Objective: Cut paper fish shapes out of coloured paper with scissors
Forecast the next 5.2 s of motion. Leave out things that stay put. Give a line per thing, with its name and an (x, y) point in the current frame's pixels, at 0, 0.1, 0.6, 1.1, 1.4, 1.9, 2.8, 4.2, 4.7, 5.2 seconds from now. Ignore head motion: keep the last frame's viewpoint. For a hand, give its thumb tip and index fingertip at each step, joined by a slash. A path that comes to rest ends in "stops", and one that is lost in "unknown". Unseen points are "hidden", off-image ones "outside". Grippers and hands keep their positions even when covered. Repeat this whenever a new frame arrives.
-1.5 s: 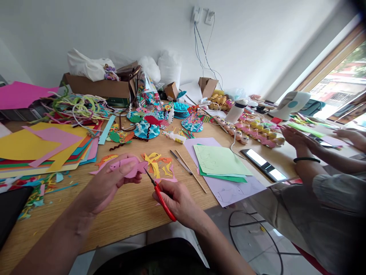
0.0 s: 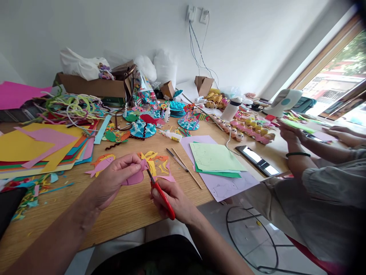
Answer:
red-handled scissors: (159, 191) (159, 190) (161, 190) (163, 191) (163, 191) (163, 193) (165, 195) (173, 191) stops
pink paper fish: (135, 174) (136, 174) (143, 179) (145, 183) (146, 183) (146, 185) stops
left hand: (146, 165)/(143, 170) (146, 164)/(143, 169) (152, 168)/(149, 170) (153, 167)/(150, 173) (154, 168)/(149, 174) (155, 170)/(150, 175) (157, 173)/(151, 178) (159, 177)/(153, 179) stops
right hand: (146, 189)/(157, 199) (147, 188)/(157, 199) (151, 186)/(157, 198) (153, 186)/(156, 199) (153, 188)/(157, 200) (151, 190)/(159, 201) (155, 188)/(162, 202) (163, 190)/(172, 201) (161, 193)/(173, 203) (160, 193)/(172, 202)

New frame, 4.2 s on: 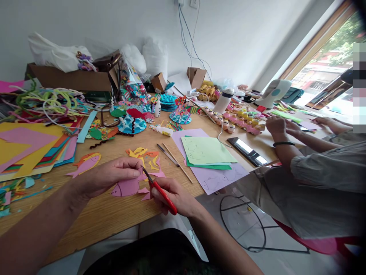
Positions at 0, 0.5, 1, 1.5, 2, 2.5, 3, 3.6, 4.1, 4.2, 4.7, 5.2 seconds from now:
left hand: (144, 175)/(137, 178) (144, 177)/(139, 178) (145, 178)/(140, 179) (143, 179)/(135, 182) (145, 179)/(141, 181) (145, 179)/(141, 181) (147, 178)/(144, 181) (147, 177)/(141, 182) (146, 177)/(143, 182) (146, 177)/(143, 182) (146, 177)/(138, 182) (146, 179)/(142, 184)

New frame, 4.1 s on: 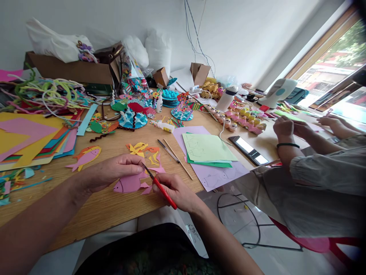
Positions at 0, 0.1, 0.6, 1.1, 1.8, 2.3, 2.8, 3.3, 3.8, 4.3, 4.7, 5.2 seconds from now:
red-handled scissors: (158, 184) (158, 184) (159, 184) (158, 184) (159, 185) (157, 185) (158, 185) (154, 193) (159, 181) (156, 162) (160, 154) (157, 160)
pink paper fish: (130, 182) (129, 182) (130, 182) (129, 183) (129, 184) (130, 185) (129, 185) (126, 195) (128, 190) (133, 183) (134, 171) (127, 166)
left hand: (146, 172)/(143, 177) (146, 172)/(143, 176) (147, 172)/(139, 176) (147, 173)/(142, 178) (147, 173)/(139, 178) (147, 175)/(143, 178) (147, 174)/(141, 179) (144, 185)/(140, 195) (144, 175)/(137, 183) (140, 166)/(137, 175) (117, 154)/(125, 158) (128, 168)/(127, 166)
right hand: (147, 185)/(159, 194) (147, 186)/(159, 194) (148, 188)/(161, 195) (148, 190)/(161, 196) (148, 189)/(160, 197) (146, 186)/(157, 194) (148, 188)/(159, 194) (149, 196)/(159, 197) (150, 183)/(160, 191) (134, 176)/(147, 166) (139, 164)/(150, 158) (137, 165)/(147, 161)

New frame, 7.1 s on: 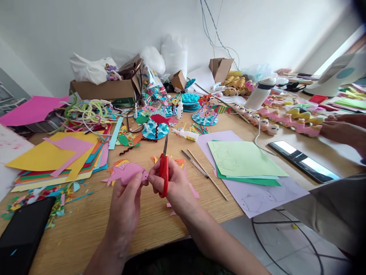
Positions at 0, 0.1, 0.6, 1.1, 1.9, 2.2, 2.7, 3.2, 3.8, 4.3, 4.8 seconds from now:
red-handled scissors: (164, 166) (164, 166) (154, 193) (150, 203) (154, 201) (154, 200) (166, 173) (162, 174) (156, 202) stops
pink paper fish: (129, 173) (130, 175) (111, 180) (112, 179) (118, 178) (119, 179) (125, 181) (129, 183) (122, 182) stops
left hand: (144, 173)/(142, 176) (146, 174)/(144, 176) (134, 176)/(132, 184) (135, 175)/(132, 178) (141, 174)/(138, 177) (143, 175)/(139, 178) (149, 181)/(144, 178) (147, 180)/(144, 185) (139, 181)/(137, 185) (140, 181)/(140, 185) (143, 182)/(141, 185)
right hand: (144, 177)/(155, 170) (144, 178)/(156, 171) (140, 192)/(149, 201) (135, 201)/(150, 213) (138, 201)/(151, 211) (139, 200)/(151, 211) (145, 187)/(156, 177) (143, 188)/(154, 179) (142, 200)/(157, 211) (142, 203)/(156, 215) (142, 204)/(157, 214)

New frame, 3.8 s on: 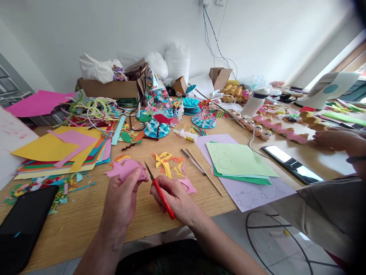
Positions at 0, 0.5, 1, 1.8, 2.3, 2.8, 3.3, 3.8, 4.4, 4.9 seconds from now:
pink paper fish: (129, 170) (129, 170) (131, 171) (133, 172) (134, 172) stops
left hand: (144, 169)/(142, 174) (145, 170)/(144, 174) (148, 171)/(145, 174) (149, 171)/(147, 173) (149, 172)/(147, 173) (149, 173)/(146, 176) stops
right hand: (146, 185)/(159, 198) (146, 188)/(158, 202) (146, 190)/(159, 201) (148, 190)/(160, 202) (149, 189)/(160, 202) (150, 191)/(161, 202) (150, 191)/(161, 203) (150, 193)/(162, 204) stops

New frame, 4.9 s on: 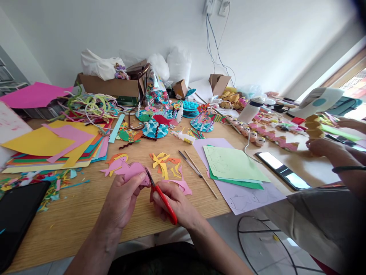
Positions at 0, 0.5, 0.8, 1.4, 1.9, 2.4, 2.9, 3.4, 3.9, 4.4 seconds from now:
red-handled scissors: (159, 193) (160, 193) (160, 192) (161, 192) (159, 194) (167, 185) (161, 166) (163, 165) (158, 166) (158, 167)
pink paper fish: (134, 172) (135, 173) (136, 173) (136, 174) (137, 174) (137, 175) (143, 183) (140, 178) (134, 176) (133, 176)
left hand: (149, 174)/(144, 175) (150, 176)/(142, 180) (150, 176)/(143, 178) (150, 176)/(141, 181) (151, 177)/(141, 182) (152, 177)/(145, 181) (157, 184)/(157, 183) (150, 177)/(146, 173) (145, 173)/(141, 176) (145, 175)/(141, 174)
right hand: (147, 193)/(158, 203) (146, 193)/(159, 204) (147, 193)/(159, 204) (147, 192)/(158, 202) (148, 193)/(161, 204) (154, 183)/(161, 194) (141, 179)/(155, 171) (143, 177)/(153, 168) (138, 179)/(150, 170) (138, 180)/(149, 172)

